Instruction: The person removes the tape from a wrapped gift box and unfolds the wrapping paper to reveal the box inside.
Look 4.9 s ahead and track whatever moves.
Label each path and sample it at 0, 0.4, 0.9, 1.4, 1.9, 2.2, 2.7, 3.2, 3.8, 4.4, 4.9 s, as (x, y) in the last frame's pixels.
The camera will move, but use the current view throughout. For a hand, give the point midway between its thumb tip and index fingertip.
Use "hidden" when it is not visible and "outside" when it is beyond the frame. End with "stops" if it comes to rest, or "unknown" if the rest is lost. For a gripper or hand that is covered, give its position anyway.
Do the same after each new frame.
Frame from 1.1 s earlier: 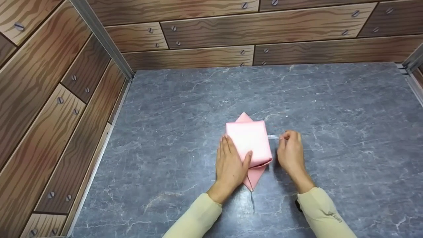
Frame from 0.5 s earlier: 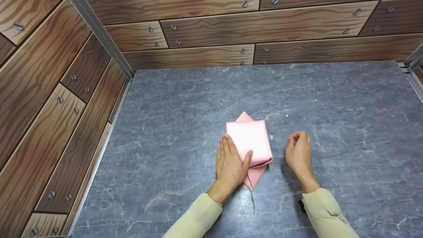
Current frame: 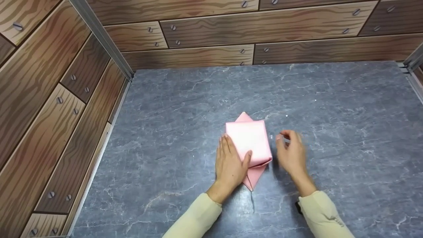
pink and cream wrapping paper: (249, 147) (249, 147) (249, 147) (249, 147) (248, 148) (248, 148) (247, 148) (247, 148) (246, 148) (242, 146) (236, 146)
left hand: (243, 145) (250, 143) (255, 146) (252, 145) (246, 141) (241, 139) (238, 138) (251, 136) (247, 136) (234, 137) (221, 138)
right hand: (285, 137) (274, 139) (270, 140) (269, 141) (268, 140) (268, 140) (267, 140) (260, 142) stops

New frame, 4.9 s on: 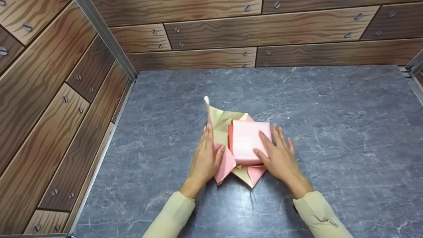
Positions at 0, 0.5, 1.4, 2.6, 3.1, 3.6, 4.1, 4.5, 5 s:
pink and cream wrapping paper: (238, 147) (239, 147) (238, 146) (240, 148) (240, 149) (251, 150) stops
left hand: (223, 139) (237, 137) (234, 138) unknown
right hand: (262, 143) (250, 144) (240, 151) (249, 152) (294, 144) (318, 147) (310, 159) (305, 161) (307, 164)

